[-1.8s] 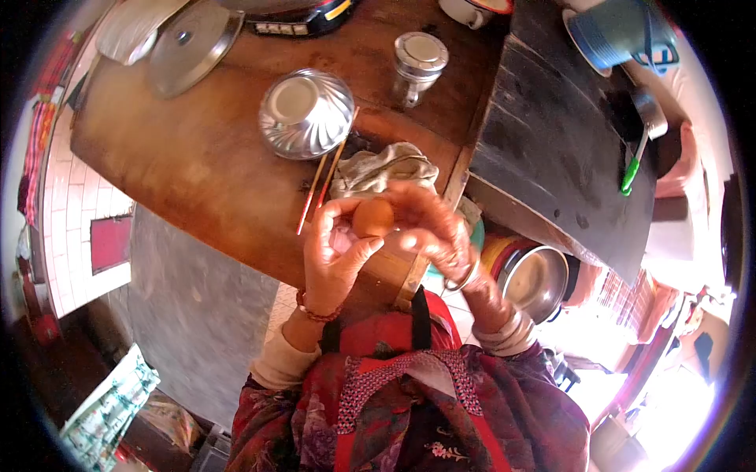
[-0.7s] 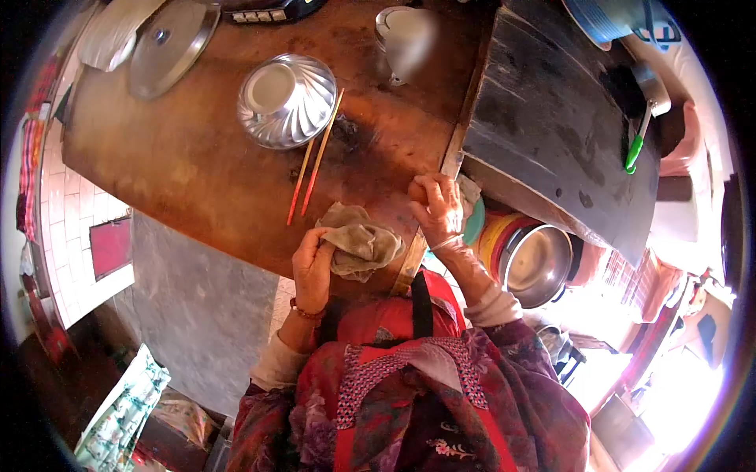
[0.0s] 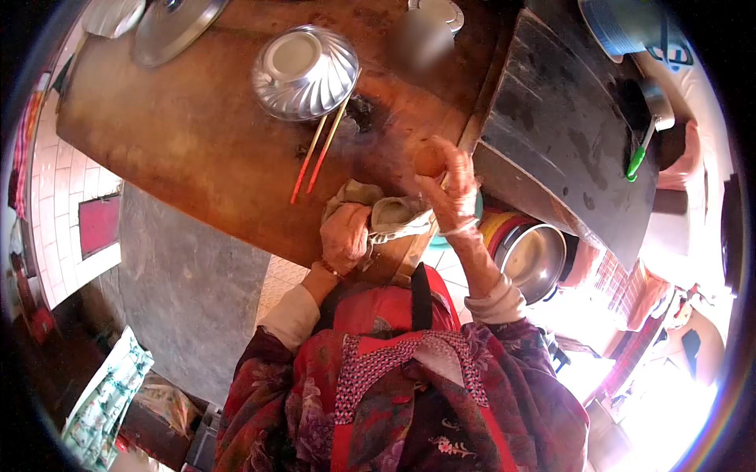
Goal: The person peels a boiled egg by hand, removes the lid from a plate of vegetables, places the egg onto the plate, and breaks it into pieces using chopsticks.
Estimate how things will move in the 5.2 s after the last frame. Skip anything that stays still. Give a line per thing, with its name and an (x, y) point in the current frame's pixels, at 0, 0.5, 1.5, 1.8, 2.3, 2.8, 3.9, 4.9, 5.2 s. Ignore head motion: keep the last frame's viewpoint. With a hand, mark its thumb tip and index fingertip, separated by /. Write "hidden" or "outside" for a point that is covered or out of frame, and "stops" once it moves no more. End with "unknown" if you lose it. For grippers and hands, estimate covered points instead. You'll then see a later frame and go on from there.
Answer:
brown boiled egg: (429, 159) (422, 160) (455, 165) (437, 168) (420, 185) (435, 170) (438, 159) (424, 187) (435, 198)
beige dishcloth: (378, 214) (377, 211) (376, 212) (377, 213) (382, 214) (386, 223) (380, 219) (401, 240) (401, 240)
left hand: (364, 222)/(369, 208) (367, 222)/(370, 207) (365, 221)/(369, 207) (366, 221)/(368, 207) (362, 208)/(365, 197) (392, 244)/(400, 217) (387, 240)/(394, 216) (399, 205)/(412, 189) (431, 208)/(426, 175)
right hand: (423, 178)/(436, 145) (420, 181)/(430, 151) (441, 174)/(460, 151) (436, 181)/(444, 153) (405, 207)/(432, 167) (426, 180)/(444, 156) (428, 167)/(441, 147) (426, 211)/(436, 170) (436, 232)/(459, 185)

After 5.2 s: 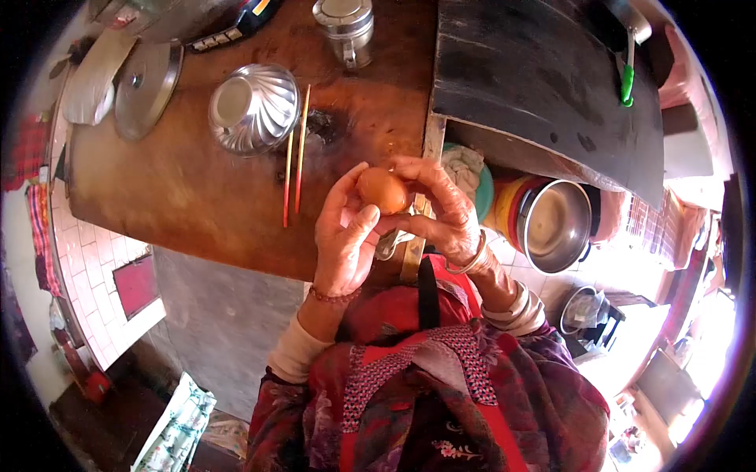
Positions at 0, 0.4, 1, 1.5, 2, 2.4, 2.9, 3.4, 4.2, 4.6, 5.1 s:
brown boiled egg: (383, 190) (408, 196) (415, 200) (411, 206) (416, 204) (422, 196) (422, 159) (426, 152) (426, 166) (425, 170) (424, 178)
left hand: (372, 202)/(373, 169) (411, 217)/(390, 174) (419, 220)/(404, 178) (419, 226)/(400, 180) (426, 223)/(406, 185) (427, 212)/(409, 174) (428, 174)/(409, 137) (429, 172)/(411, 132) (430, 180)/(407, 144) (426, 186)/(405, 146) (413, 182)/(411, 153)
right hand: (397, 223)/(403, 169) (424, 219)/(417, 182) (426, 214)/(420, 185) (428, 210)/(421, 190) (436, 203)/(432, 187) (447, 195)/(438, 184) (441, 175)/(444, 160) (448, 176)/(456, 161) (457, 165)/(457, 160) (463, 165)/(451, 162) (459, 169)/(453, 167)

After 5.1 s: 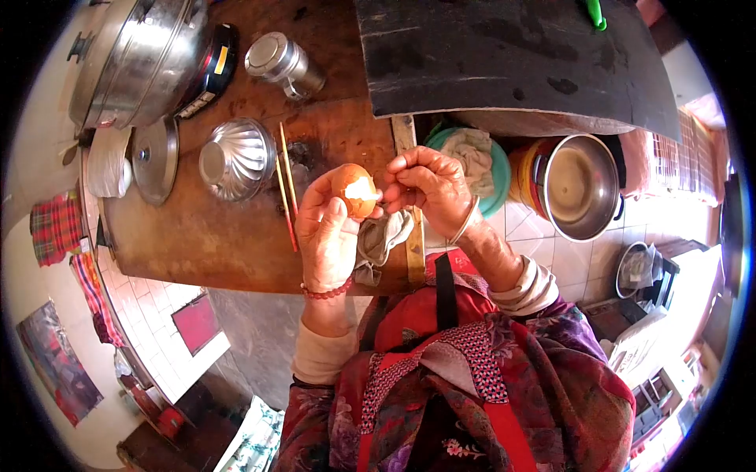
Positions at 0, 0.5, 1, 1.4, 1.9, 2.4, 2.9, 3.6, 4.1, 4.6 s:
brown boiled egg: (354, 190) (358, 209) (364, 213) (369, 214) (368, 219) (367, 211) (369, 212) (363, 206) stops
left hand: (336, 200)/(343, 170) (350, 220)/(351, 186) (358, 221)/(354, 190) (337, 218)/(355, 186) (371, 238)/(365, 196) (368, 227)/(365, 192) (361, 236)/(364, 187) (354, 221)/(353, 183) (349, 217)/(351, 181) (344, 215)/(354, 176)
right hand: (400, 167)/(395, 166) (380, 198)/(370, 179) (388, 193)/(374, 178) (405, 179)/(396, 190) (384, 217)/(378, 197) (387, 194)/(381, 185) (398, 178)/(387, 181) (383, 208)/(381, 189) (390, 188)/(382, 183) (400, 176)/(392, 182)

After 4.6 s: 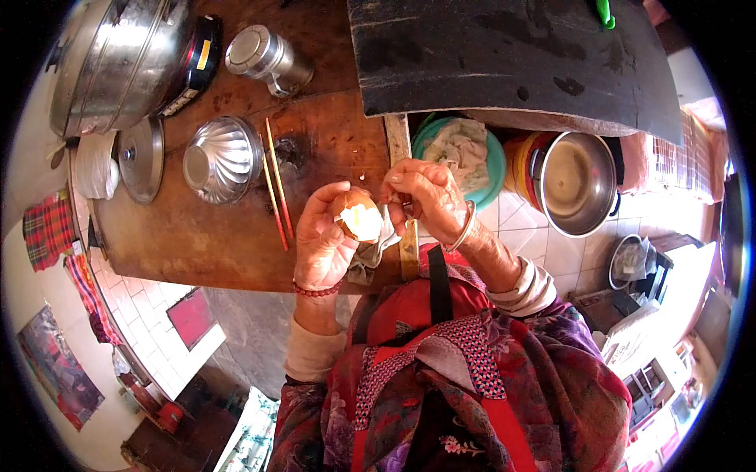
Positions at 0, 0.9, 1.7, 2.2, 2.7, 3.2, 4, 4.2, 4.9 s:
brown boiled egg: (358, 216) (354, 205) (361, 200) (364, 205) (361, 209) (361, 211) (360, 205) (357, 205) (345, 208)
left hand: (335, 229)/(344, 183) (342, 218)/(343, 181) (351, 211)/(352, 177) (349, 217)/(352, 178) (331, 214)/(353, 189) (341, 218)/(353, 190) (334, 212)/(355, 183) (323, 208)/(347, 182) (346, 227)/(340, 187)
right hand: (395, 183)/(386, 189) (374, 203)/(367, 183) (383, 191)/(371, 174) (392, 184)/(376, 176) (388, 189)/(377, 183) (378, 199)/(371, 182) (385, 181)/(377, 184) (394, 168)/(389, 180) (370, 202)/(363, 183)

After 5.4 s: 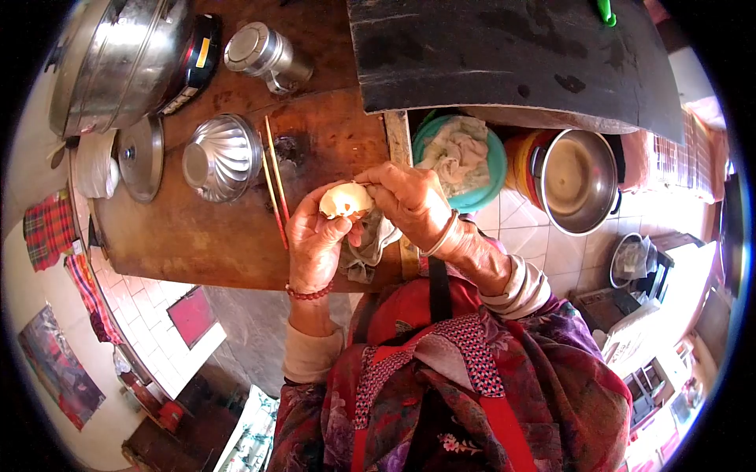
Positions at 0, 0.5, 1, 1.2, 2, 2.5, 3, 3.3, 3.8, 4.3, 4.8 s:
brown boiled egg: (346, 203) (343, 206) (338, 201) (340, 202) (351, 191) (340, 214) (328, 231) (326, 229) (340, 198) (343, 208) (346, 207)
left hand: (346, 217)/(343, 185) (337, 224)/(337, 182) (326, 217)/(323, 175) (328, 218)/(323, 174) (334, 205)/(342, 171) (332, 227)/(335, 189) (327, 243)/(317, 211) (323, 240)/(315, 211) (343, 214)/(332, 179) (366, 218)/(335, 184) (370, 213)/(342, 188)
right hand: (374, 190)/(365, 177) (375, 184)/(363, 187) (371, 187)/(358, 183) (361, 189)/(352, 185) (382, 179)/(368, 171) (429, 162)/(424, 165) (436, 93)/(433, 94) (435, 98)/(433, 98) (435, 151)/(430, 147) (362, 218)/(354, 182) (375, 199)/(351, 174)

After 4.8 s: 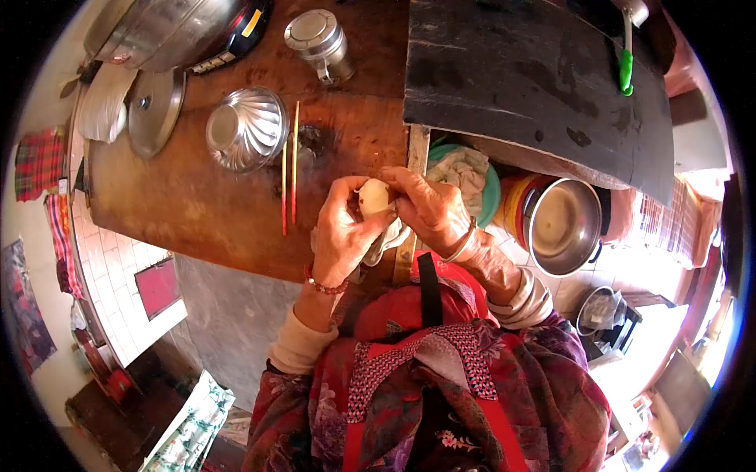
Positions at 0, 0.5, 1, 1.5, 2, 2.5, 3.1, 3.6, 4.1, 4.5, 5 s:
brown boiled egg: (374, 199) (378, 203) (382, 209) (387, 225) (386, 215) (383, 212) (382, 212) (385, 209) (387, 213) (386, 215) (379, 202)
left hand: (395, 209)/(373, 182) (389, 215)/(376, 190) (392, 223)/(382, 191) (393, 238)/(387, 213) (392, 233)/(389, 196) (397, 227)/(389, 194) (394, 223)/(384, 197) (382, 218)/(380, 190) (391, 221)/(386, 196) (390, 223)/(385, 199) (369, 207)/(376, 184)
right hand: (402, 199)/(389, 171) (409, 195)/(399, 177) (405, 207)/(402, 196) (402, 226)/(400, 215) (419, 193)/(413, 197) (398, 210)/(393, 194) (409, 202)/(398, 188) (417, 197)/(403, 194) (407, 206)/(401, 201) (402, 204)/(400, 191) (420, 191)/(410, 192)

